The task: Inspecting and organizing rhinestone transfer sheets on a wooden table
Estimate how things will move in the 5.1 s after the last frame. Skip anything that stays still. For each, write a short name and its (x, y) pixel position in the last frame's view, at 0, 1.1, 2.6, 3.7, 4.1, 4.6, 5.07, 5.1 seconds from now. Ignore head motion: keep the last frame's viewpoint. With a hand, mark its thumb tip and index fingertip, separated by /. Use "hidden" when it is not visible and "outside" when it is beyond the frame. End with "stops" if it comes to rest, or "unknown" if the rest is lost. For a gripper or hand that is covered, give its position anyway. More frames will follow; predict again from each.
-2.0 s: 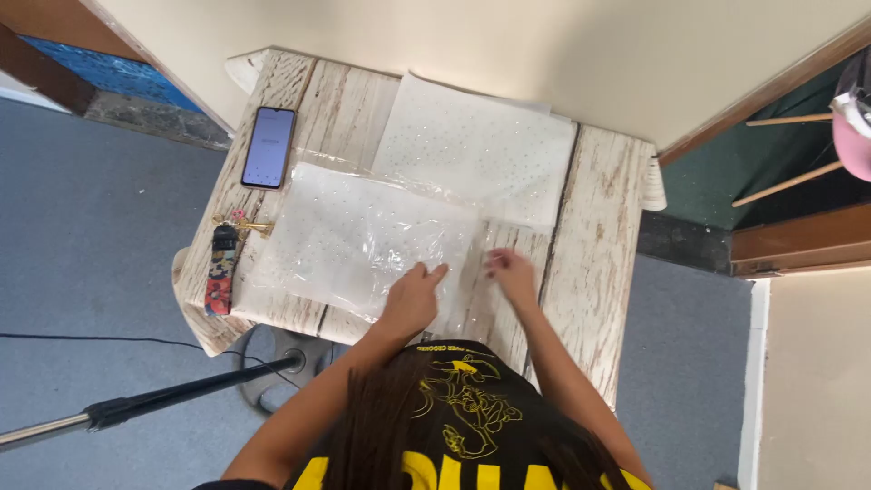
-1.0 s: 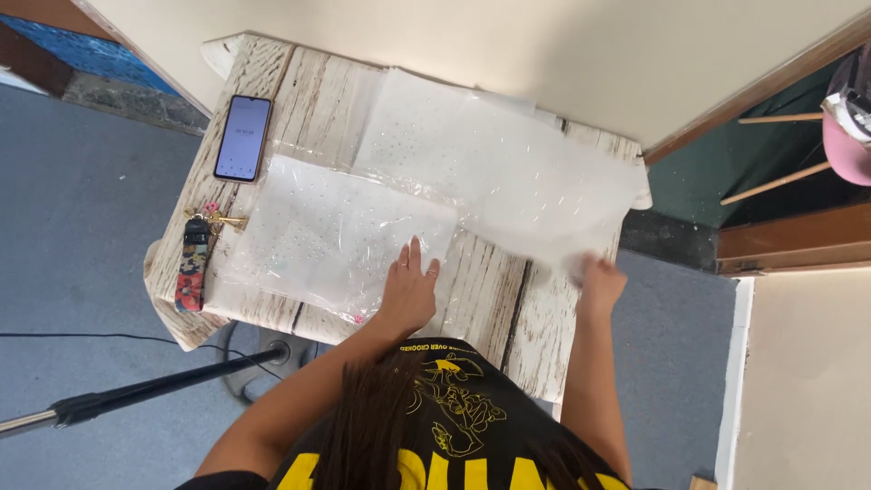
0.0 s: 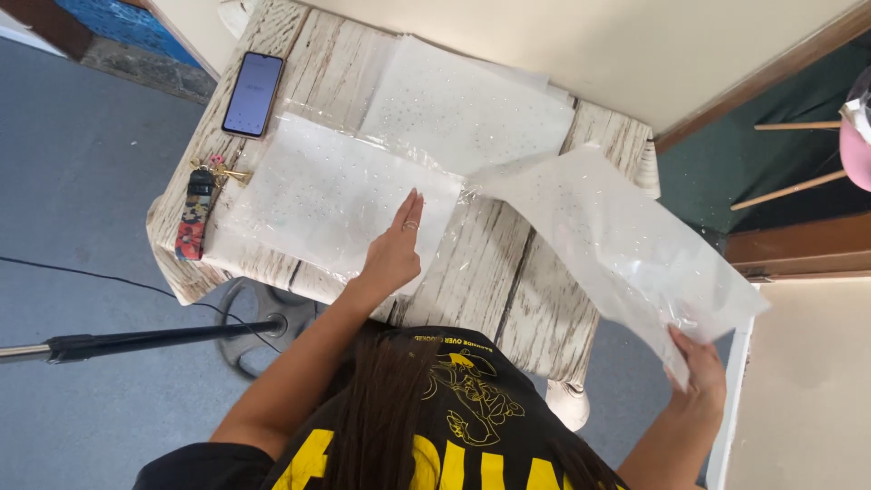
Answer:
white rhinestone transfer sheet: (619, 252) (523, 257) (362, 200) stops
white rhinestone transfer sheet: (465, 112) (465, 112) (472, 121) (542, 199) (545, 218) (550, 231) (627, 263) (622, 264)
left hand: (405, 253)/(419, 199) (391, 282)/(414, 257) (410, 268)/(422, 226) (396, 229)/(407, 197) (396, 230)/(411, 193) (393, 228)/(412, 192) (398, 240)/(419, 187) (400, 241)/(421, 188)
right hand: (670, 325)/(668, 333) (601, 299)/(597, 292) (535, 181)/(545, 193) (571, 259)/(574, 259) (569, 271)/(565, 277) (573, 281)/(570, 283) (664, 350)/(682, 336) (661, 350)/(680, 336)

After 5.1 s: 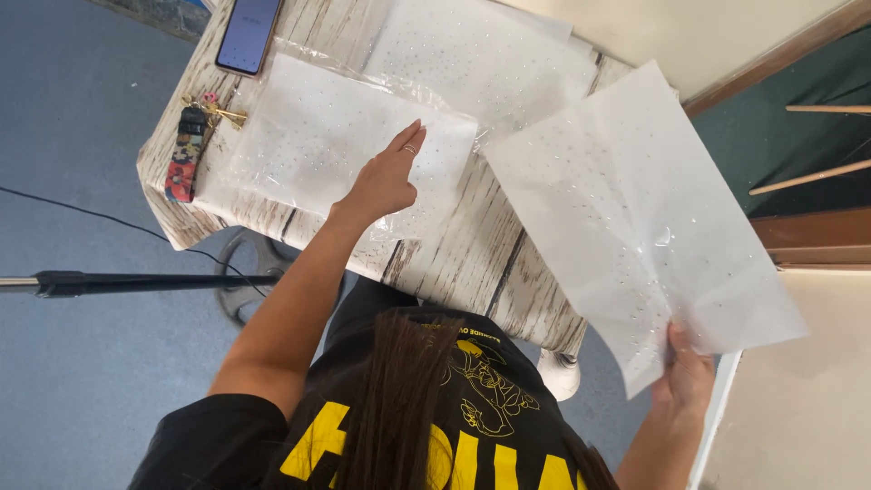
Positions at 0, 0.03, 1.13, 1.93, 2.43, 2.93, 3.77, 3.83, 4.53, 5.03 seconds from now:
white rhinestone transfer sheet: (640, 225) (634, 225) (535, 208) (365, 152) (341, 141) stops
white rhinestone transfer sheet: (479, 57) (479, 57) (479, 57) (479, 57) (479, 57) (504, 58) (526, 140) (534, 150) (670, 237) (507, 249)
left hand: (394, 189)/(421, 132) (396, 190)/(423, 133) (429, 189)/(456, 139) (424, 201)/(445, 140) (415, 204)/(441, 181) (420, 200)/(439, 184) (400, 189)/(421, 161) (395, 188)/(416, 158) (388, 214)/(426, 142) (416, 210)/(434, 132)
right hand: (668, 322)/(688, 309) (664, 321)/(685, 309) (599, 230)/(606, 217) (441, 201)/(441, 198) (565, 137)/(576, 156) (588, 120)/(589, 128) (568, 198)/(576, 202) (576, 201)/(585, 202) (695, 350)/(721, 331) (620, 323)/(620, 304)

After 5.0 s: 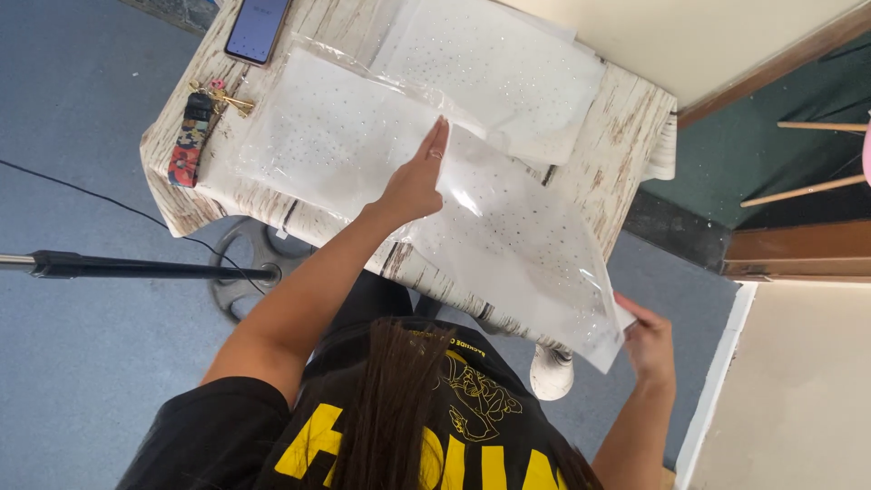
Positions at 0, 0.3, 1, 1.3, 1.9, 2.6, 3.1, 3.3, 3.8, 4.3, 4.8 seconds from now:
white rhinestone transfer sheet: (514, 238) (534, 227) (490, 199) (371, 150) (358, 132) stops
white rhinestone transfer sheet: (490, 75) (490, 75) (490, 75) (490, 75) (490, 75) (565, 116) (559, 143) (611, 162) (616, 227) (554, 240) (540, 199)
left hand: (424, 200)/(444, 124) (424, 206)/(458, 145) (423, 219)/(462, 159) (427, 215)/(465, 154) (434, 216)/(463, 199) (432, 199)/(447, 173) (423, 203)/(446, 186) (424, 193)/(447, 165) (420, 189)/(445, 131) (424, 190)/(441, 123) (410, 206)/(450, 145)
right hand: (618, 320)/(619, 301) (619, 277)/(623, 265) (543, 260)/(551, 248) (451, 206)/(455, 188) (584, 129)/(587, 149) (621, 173)/(626, 173) (593, 202)/(606, 198) (649, 255)/(662, 245) (640, 336)/(646, 329) (628, 296)/(635, 277) (609, 264)/(612, 256)

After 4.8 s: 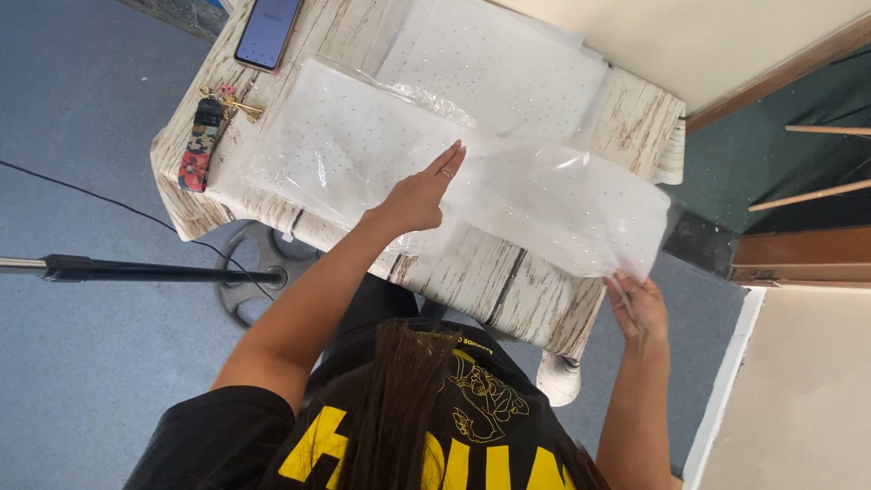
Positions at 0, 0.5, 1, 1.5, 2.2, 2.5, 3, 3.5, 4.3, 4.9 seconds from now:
white rhinestone transfer sheet: (551, 207) (493, 216) (461, 210) (376, 158) (354, 129) stops
white rhinestone transfer sheet: (490, 75) (490, 75) (490, 75) (490, 75) (488, 77) (536, 103) (565, 134) (650, 214) (554, 204) (494, 204)
clear plastic bag: (365, 158) (361, 157) (368, 163) (364, 164) (364, 146) (362, 143) (364, 141) (360, 144) (351, 153) (349, 147)
left hand: (421, 214)/(461, 153) (435, 207)/(454, 140) (452, 240)/(487, 182) (449, 226)/(465, 164) (436, 232)/(462, 178) (434, 224)/(457, 169) (433, 220)/(453, 164) (430, 195)/(454, 139) (415, 219)/(460, 163) (419, 217)/(462, 156)
right hand: (619, 272)/(622, 263) (529, 282)/(536, 273) (507, 270)/(513, 261) (445, 215)/(449, 209) (569, 131)/(590, 147) (601, 159)/(614, 159) (606, 200)/(613, 196) (676, 319)/(681, 312) (628, 258)/(625, 251) (542, 255)/(545, 243)

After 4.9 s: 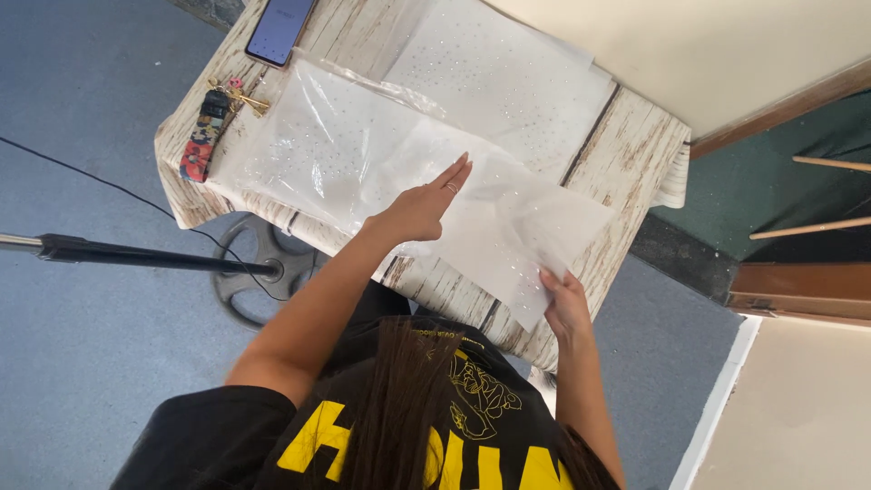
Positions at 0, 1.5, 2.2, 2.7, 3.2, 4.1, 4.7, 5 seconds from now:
white rhinestone transfer sheet: (497, 218) (456, 210) (374, 162) (373, 144) (363, 142) stops
white rhinestone transfer sheet: (501, 84) (501, 84) (501, 84) (501, 84) (503, 87) (541, 128) (668, 197) (724, 238)
left hand: (421, 225)/(468, 169) (443, 193)/(465, 156) (457, 227)/(480, 193) (421, 172)/(437, 121) (464, 193)/(469, 164) (456, 225)/(476, 205) (453, 230)/(454, 231) (426, 205)/(441, 169)
right hand: (541, 271)/(545, 260) (530, 257)/(515, 246) (461, 193)/(466, 199) (454, 170)/(469, 172) (578, 142)/(584, 159) (604, 165)/(617, 188) (691, 265)/(711, 253) (735, 347)/(748, 331)

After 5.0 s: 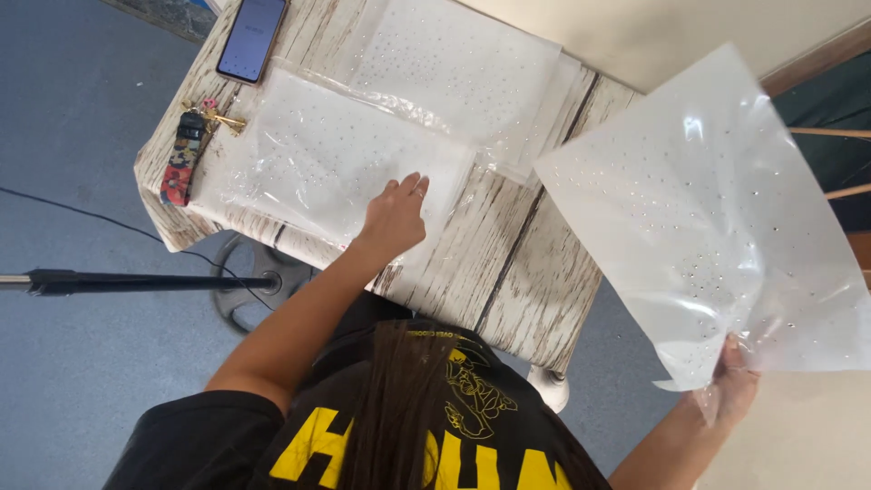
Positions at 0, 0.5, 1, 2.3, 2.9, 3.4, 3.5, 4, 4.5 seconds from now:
white rhinestone transfer sheet: (708, 231) (533, 255) (542, 213) (478, 238) (394, 195) (378, 190) (374, 186) (372, 179) (372, 179)
clear plastic bag: (351, 166) (339, 166) (341, 170) (336, 178) (358, 180) (361, 179) (357, 176) (358, 177) (375, 194)
left hand: (410, 215)/(423, 178) (420, 210)/(425, 170) (396, 237)/(427, 188) (408, 269)/(429, 203) (425, 272)/(455, 210) (418, 264)/(447, 203) (418, 263)/(449, 203) (434, 262)/(453, 209) (371, 83)/(378, 59)
right hand: (727, 337)/(740, 320) (600, 309)/(608, 296) (619, 245)/(624, 232) (540, 287)/(549, 280) (456, 221)/(462, 209) (465, 214)/(474, 207) (470, 218)/(475, 211) (461, 226)/(463, 225) (551, 147)/(554, 145)

